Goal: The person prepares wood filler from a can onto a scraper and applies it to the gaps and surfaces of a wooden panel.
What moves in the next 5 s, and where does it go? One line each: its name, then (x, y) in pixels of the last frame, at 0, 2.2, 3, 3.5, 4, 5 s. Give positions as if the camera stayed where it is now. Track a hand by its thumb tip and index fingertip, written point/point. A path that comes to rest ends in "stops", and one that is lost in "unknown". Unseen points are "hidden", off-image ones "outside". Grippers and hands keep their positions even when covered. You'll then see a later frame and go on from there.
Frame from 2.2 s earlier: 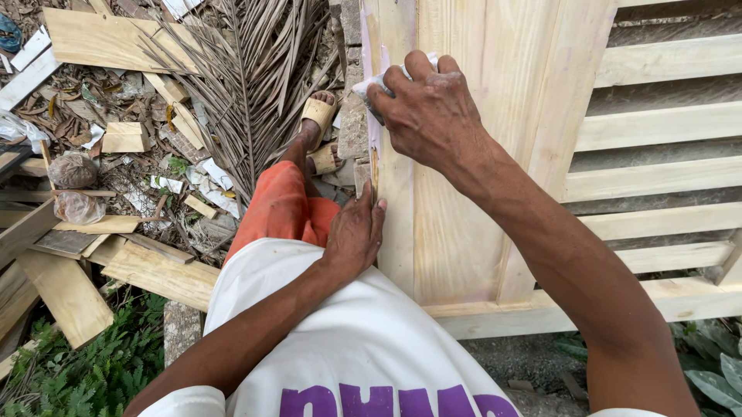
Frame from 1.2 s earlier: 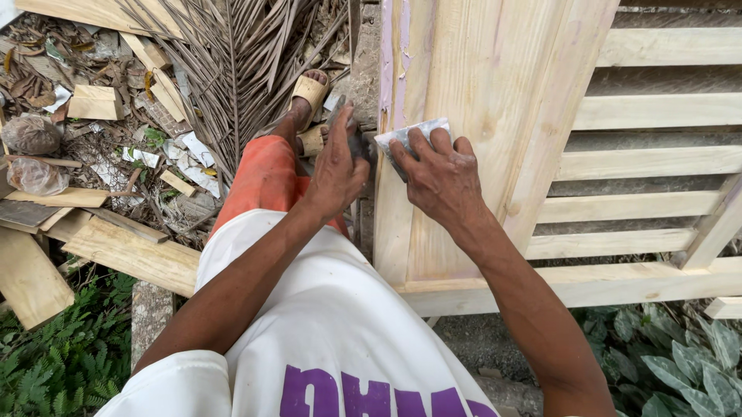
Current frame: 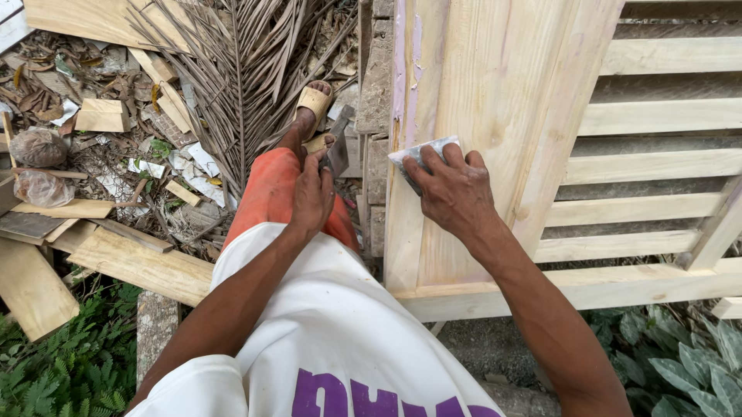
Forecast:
metal scraper blade with pink filler: (422, 160) hidden (440, 171) hidden hidden (425, 90)
dark metal scraper blade smeared with filler: (335, 155) (393, 122) (394, 98) hidden hidden hidden
left hand: (327, 173)/(327, 154) (401, 137)/(386, 112) (397, 106)/(385, 85) (405, 0)/(402, 5) (401, 4)/(396, 13) (403, 68)/(397, 70)
right hand: (429, 180)/(411, 161) (459, 42)/(438, 37) (449, 179)/(427, 165) unknown

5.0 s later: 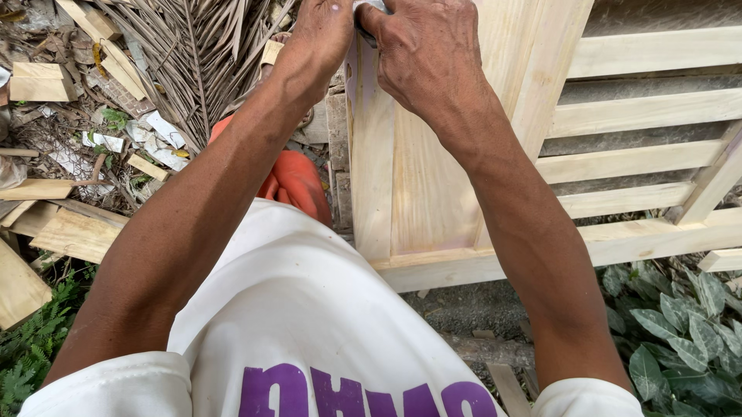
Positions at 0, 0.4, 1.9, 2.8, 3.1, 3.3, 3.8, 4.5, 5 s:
metal scraper blade with pink filler: (371, 16) (374, 48) (402, 37) (391, 97) (395, 129) (394, 154) (387, 129) (377, 90) (456, 148)
dark metal scraper blade smeared with filler: hidden hidden hidden hidden (347, 113) (344, 117) (318, 129) (281, 146) (336, 135)
left hand: outside (345, 9)/outside (351, 91)/(333, 65) (352, 113)/(335, 84) (356, 127)/(338, 99) (355, 133)/(336, 103) (352, 172)/(336, 144) (259, 141)/(288, 142) (298, 128)/(331, 115)
right hand: (384, 25)/(362, 11) (385, 65)/(367, 47) (409, 57)/(381, 51) (391, 125)/(370, 98) (389, 156)/(370, 130) (394, 184)/(372, 160) outside (393, 109)/(372, 92) (463, 169)/(466, 140)

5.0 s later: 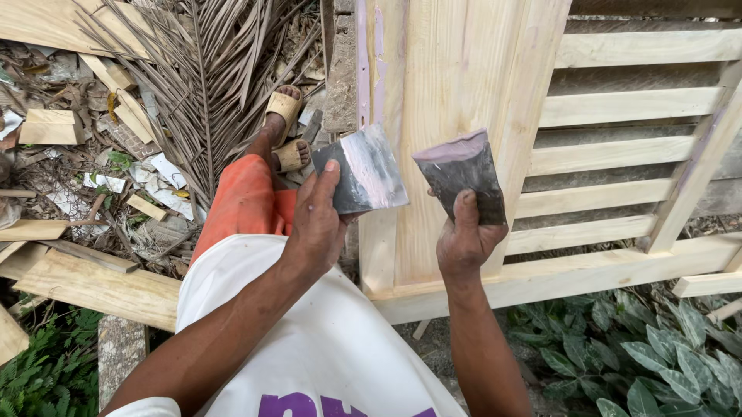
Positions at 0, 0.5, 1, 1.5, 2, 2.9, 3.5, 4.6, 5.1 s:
metal scraper blade with pink filler: (461, 180) (442, 219) (454, 235) (460, 208) (418, 41) (385, 6) (381, 86) (392, 192) (401, 112)
dark metal scraper blade smeared with filler: (361, 170) (392, 182) (378, 150) (404, 209) (314, 119) (341, 129) (344, 128) (355, 136) (363, 132)
left hand: (331, 164)/(356, 155) (363, 166)/(395, 166) (348, 168)/(363, 175) (389, 216)/(404, 203) (308, 124)/(312, 117) (336, 129)/(339, 142) (341, 127)/(345, 139) (357, 147)/(360, 144) (370, 148)/(354, 127)
right hand: (468, 196)/(469, 174) (435, 218)/(440, 203) (475, 239)/(473, 214) (479, 214)/(475, 188) (438, 44)/(411, 28) (416, 6)/outside (400, 97)/(379, 80) (396, 211)/(374, 189) (408, 142)/(388, 139)

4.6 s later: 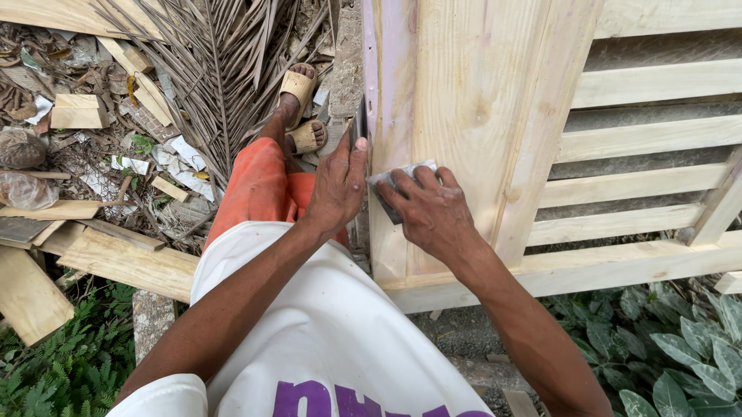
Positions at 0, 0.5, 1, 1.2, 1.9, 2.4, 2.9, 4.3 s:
metal scraper blade with pink filler: (400, 185) (410, 98) (402, 92) (421, 100) (427, 129) (419, 142) (420, 145) (419, 163)
dark metal scraper blade smeared with filler: (359, 125) (368, 121) (370, 126) (370, 125) (371, 150) (373, 168) (374, 172) (363, 70)
left hand: (360, 139)/(365, 133) (374, 140)/(359, 115) (379, 136)/(363, 113) (380, 137)/(360, 116) (379, 167)/(361, 138) (381, 184)/(365, 159) (385, 180)/(367, 155) (373, 81)/(368, 99)
right hand: (404, 205)/(380, 183) (418, 130)/(396, 128) (418, 115)/(390, 116) (436, 127)/(411, 126) (435, 161)/(412, 154) (427, 167)/(403, 163) (429, 165)/(408, 162) (421, 189)/(411, 182)

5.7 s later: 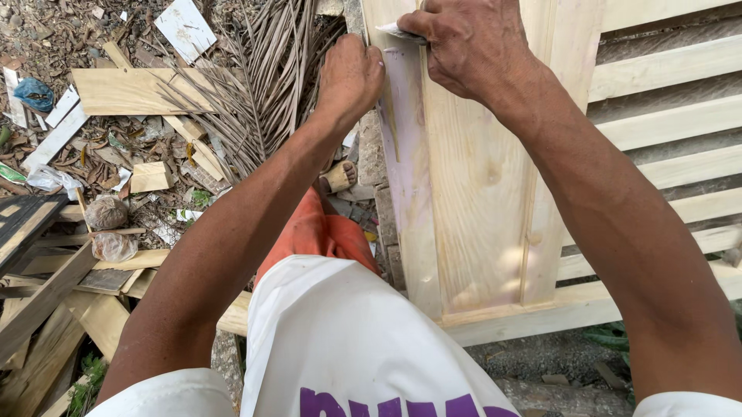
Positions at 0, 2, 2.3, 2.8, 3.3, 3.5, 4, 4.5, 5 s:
metal scraper blade with pink filler: (402, 31) (455, 186) (453, 224) (418, 112) (415, 228) (416, 194) (423, 245) (437, 244) (433, 237)
dark metal scraper blade smeared with filler: hidden (216, 133) (276, 174) (317, 222) (300, 219) (306, 225) (344, 235) (367, 215) (358, 228)
left hand: (373, 46)/(367, 61) (183, 118)/(190, 92) (240, 200)/(255, 158) (294, 227)/(304, 207) (276, 226)/(289, 213) (280, 230)/(293, 217) (325, 237)/(332, 228) (340, 219)/(348, 210) (334, 241)/(343, 232)
right hand: (440, 32)/(414, 24) (482, 199)/(454, 182) (475, 220)/(454, 211) (454, 112)/(427, 108) (436, 229)/(417, 219) (439, 203)/(415, 192) (443, 248)/(419, 232) (446, 255)/(426, 242) (446, 254)/(416, 245)

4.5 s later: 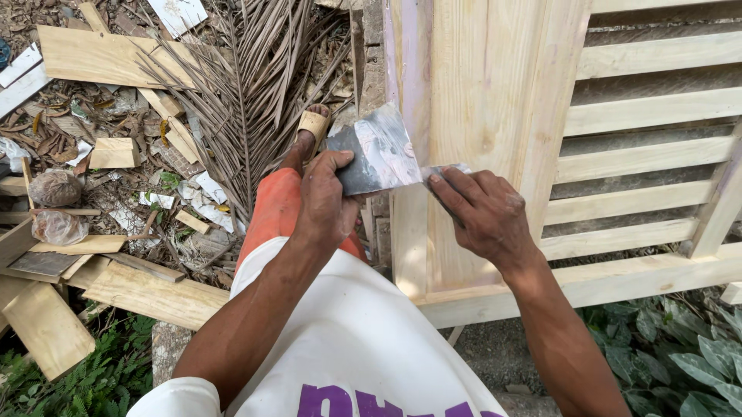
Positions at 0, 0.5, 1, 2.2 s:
metal scraper blade with pink filler: (444, 180) (445, 162) (445, 93) (436, 74)
dark metal scraper blade smeared with filler: (373, 153) (371, 147) (287, 145) (278, 148)
left hand: (346, 154)/(354, 147) (346, 158)/(354, 153) (264, 160)/(273, 153) (258, 166)/(268, 156)
right hand: (450, 195)/(435, 173) (454, 184)/(429, 165) (450, 111)/(431, 109) (447, 89)/(428, 91)

